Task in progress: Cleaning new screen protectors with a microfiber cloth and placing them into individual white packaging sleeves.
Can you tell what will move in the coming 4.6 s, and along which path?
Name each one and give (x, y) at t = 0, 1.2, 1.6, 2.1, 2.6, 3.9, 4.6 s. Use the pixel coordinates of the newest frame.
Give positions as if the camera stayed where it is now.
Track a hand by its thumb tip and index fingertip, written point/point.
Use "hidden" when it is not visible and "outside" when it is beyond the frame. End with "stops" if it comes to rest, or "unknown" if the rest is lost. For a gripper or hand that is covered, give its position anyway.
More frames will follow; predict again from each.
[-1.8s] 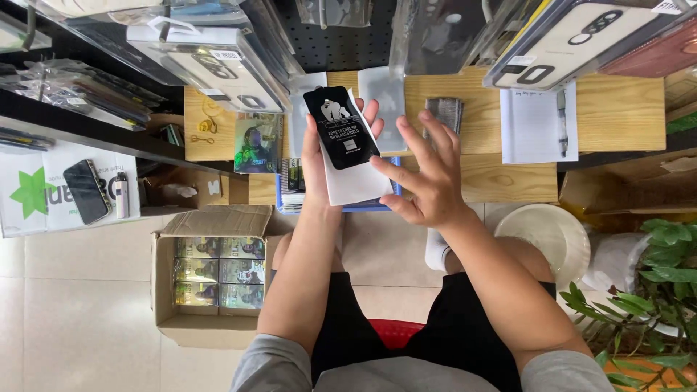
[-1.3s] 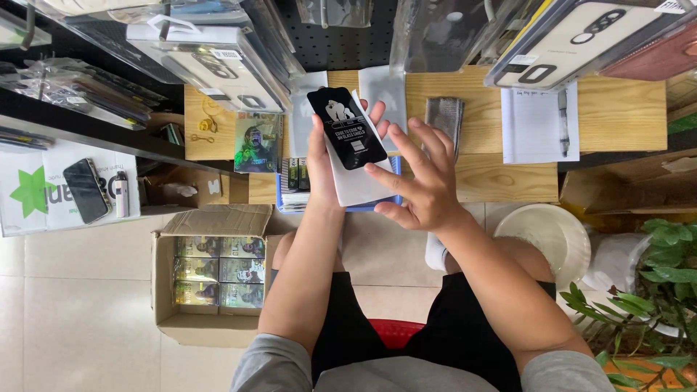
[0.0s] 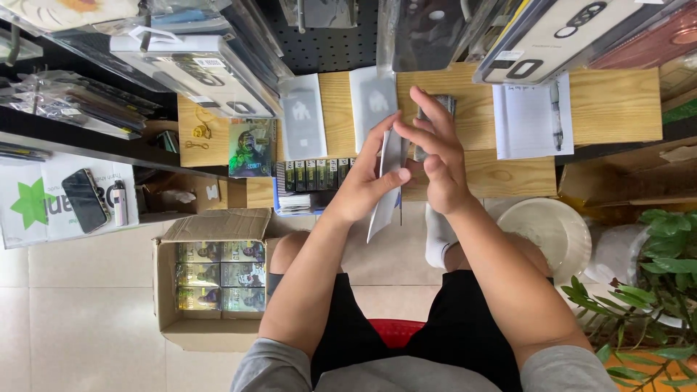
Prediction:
black screen protector with gorilla print: (401, 180) (453, 137) (431, 153) (425, 160) stops
white packaging sleeve: (386, 180) (362, 152) (372, 158) (379, 167) (381, 168) stops
left hand: (406, 167)/(396, 109) (377, 141)/(353, 100) (372, 137)/(370, 100) (372, 140)/(397, 115) (371, 141)/(399, 119) (377, 141)/(401, 138) (378, 141)/(402, 132)
right hand: (431, 160)/(396, 126) (503, 102)/(444, 78) (476, 116)/(415, 97) (469, 128)/(403, 115) (470, 124)/(405, 114) (460, 121)/(404, 105) (462, 127)/(407, 105)

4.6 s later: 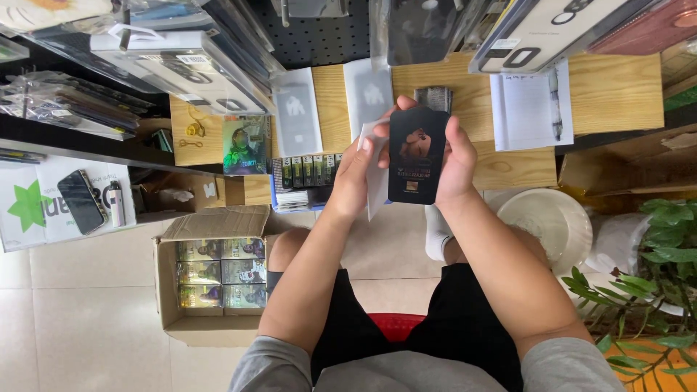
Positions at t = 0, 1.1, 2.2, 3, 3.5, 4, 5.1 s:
white packaging sleeve: (376, 168) (377, 167) (376, 167) (376, 168) (376, 171) (382, 129) (400, 125)
left hand: (371, 136)/(396, 125) (371, 135)/(396, 133) (369, 125)/(391, 139) (369, 127)/(394, 137) (367, 135)/(394, 123) (378, 142)/(386, 104) (402, 143)/(410, 112)
right hand: (457, 119)/(401, 98) (456, 114)/(402, 94) (449, 108)/(397, 95) (450, 109)/(398, 95) (448, 114)/(393, 99) (392, 140)/(404, 97) (398, 130)/(424, 92)

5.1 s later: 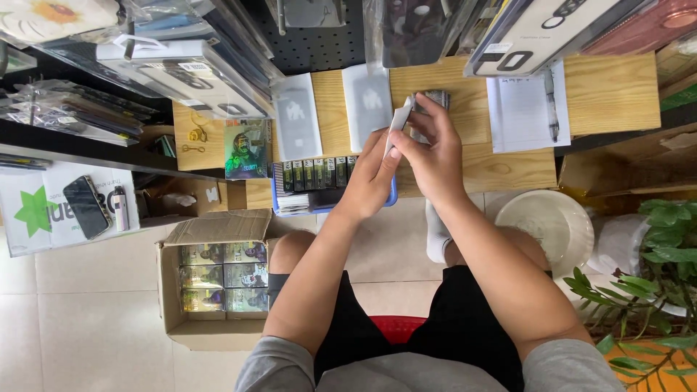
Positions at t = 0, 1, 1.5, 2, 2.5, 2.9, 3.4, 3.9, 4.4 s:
black screen protector with gorilla print: hidden (364, 153) (350, 140) (356, 138) (360, 139) (382, 160) (378, 158) (337, 125) (340, 131)
white packaging sleeve: (396, 128) (366, 145) (349, 132) (352, 131) (358, 134) (374, 135) (373, 140) (332, 120) (331, 127)
gray microfiber cloth: (431, 115) (420, 131) (420, 131) (394, 139) (425, 110) (379, 128) (377, 138) (349, 172) (377, 166)
left hand: (398, 146)/(406, 116) (333, 131)/(388, 127) (322, 126)/(366, 110) (331, 130)/(366, 108) (340, 126)/(372, 115) (369, 133)/(387, 123) (362, 135)/(385, 127) (309, 122)/(353, 109) (316, 119)/(344, 104)
right hand: (394, 133)/(420, 96) (433, 122)/(438, 114) (422, 117)/(430, 108) (399, 133)/(415, 99) (443, 112)/(441, 131) (392, 130)/(380, 116) (376, 148)/(364, 131) (348, 190)/(328, 178) (396, 153)/(391, 146)

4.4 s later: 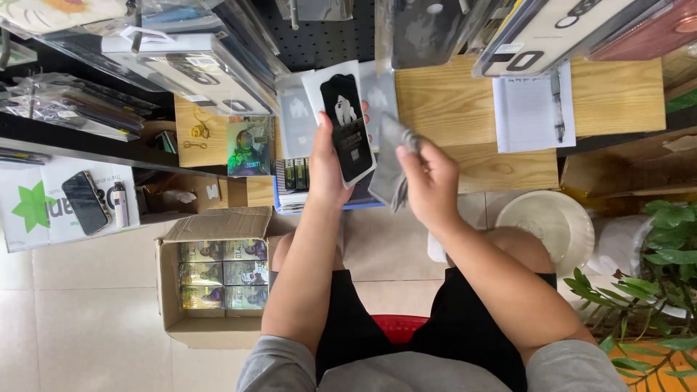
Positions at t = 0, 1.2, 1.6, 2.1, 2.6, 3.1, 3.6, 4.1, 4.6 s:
black screen protector with gorilla print: (346, 127) (386, 170) (365, 132) (332, 129) (361, 144) (399, 161) (350, 133) (372, 142) (395, 173)
white packaging sleeve: (338, 123) (373, 153) (361, 127) (325, 119) (358, 135) (388, 146) (338, 125) (361, 131) (390, 140)
gray microfiber cloth: (392, 162) (389, 127) (370, 156) (346, 204) (412, 174) (431, 138) (384, 169) (394, 153) (411, 138)
left hand: (323, 115)/(351, 101) (375, 124)/(402, 127) (333, 124)/(376, 122) (300, 114)/(344, 97) (329, 120)/(376, 109) (384, 141)/(408, 132) (321, 120)/(360, 108) (349, 125)/(374, 115) (390, 141)/(407, 130)
right hand: (402, 151)/(397, 143) (390, 144)/(386, 122) (358, 179)/(345, 161) (351, 218)/(333, 207) (423, 149)/(423, 152) (434, 113)/(453, 117) (380, 153)/(400, 153) (396, 132)/(411, 131) (413, 122)/(427, 121)

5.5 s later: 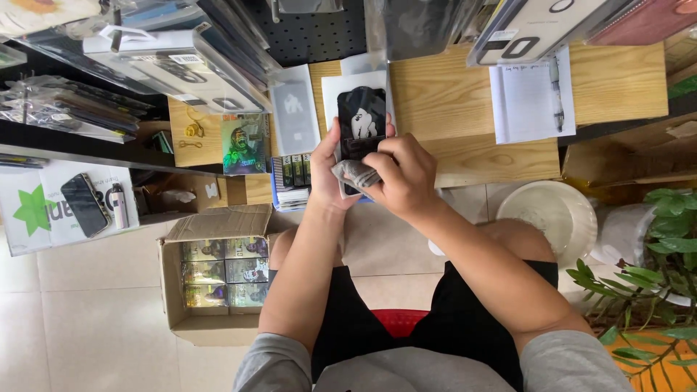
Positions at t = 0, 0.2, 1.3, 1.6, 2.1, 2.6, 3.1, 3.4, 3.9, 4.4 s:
black screen protector with gorilla print: (363, 136) (352, 131) (376, 168) (359, 129) (327, 127) (327, 133) (350, 143) (384, 150) (382, 156) (371, 177)
white packaging sleeve: (357, 126) (344, 121) (368, 141) (351, 124) (316, 113) (313, 115) (340, 128) (374, 136) (372, 139) (368, 134)
gray microfiber cloth: (355, 174) (350, 187) (386, 126) (368, 145) (341, 194) (379, 207) (430, 128) (441, 95) (400, 115) (387, 134)
left hand: (337, 120)/(380, 113) (322, 116)/(374, 107) (366, 130)/(384, 126) (333, 125)/(365, 117) (297, 115)/(342, 93) (294, 117)/(337, 90) (316, 115)/(371, 107) (368, 120)/(399, 124) (370, 129)/(390, 126) (358, 122)/(386, 116)
right hand: (359, 160)/(369, 163) (355, 168)/(361, 175) (373, 147)/(364, 130) (355, 180)/(341, 161) (336, 222)/(323, 211) (398, 183)/(402, 177) (455, 104)/(453, 111) (441, 103)/(446, 93) (405, 126)/(402, 114) (368, 167)/(356, 145)

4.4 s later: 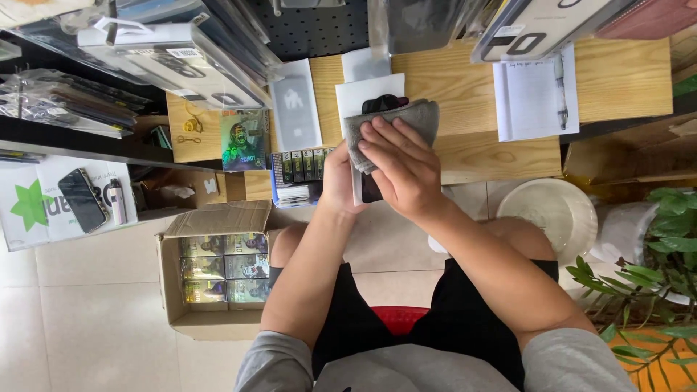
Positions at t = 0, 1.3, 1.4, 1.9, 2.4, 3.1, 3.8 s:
black screen protector with gorilla print: (372, 174) (342, 135) (345, 139) (345, 141) (354, 142) (358, 147) (362, 139)
white packaging sleeve: (370, 131) (329, 120) (332, 122) (333, 127) (343, 130) (348, 137) (352, 127)
gray microfiber cloth: (390, 131) (440, 120) (436, 120) (437, 114) (436, 113) (440, 116) (430, 123)
left hand: (360, 118)/(389, 112) (308, 111)/(355, 93) (311, 115)/(359, 97) (310, 116)/(362, 103) (318, 111)/(377, 103) (324, 118)/(381, 107) (328, 103)/(381, 97)
right hand: (370, 165)/(358, 142) (449, 93)/(447, 90) (444, 100)/(444, 87) (456, 96)/(450, 84) (445, 99)/(454, 64) (452, 99)/(460, 66) (420, 96)/(416, 87)

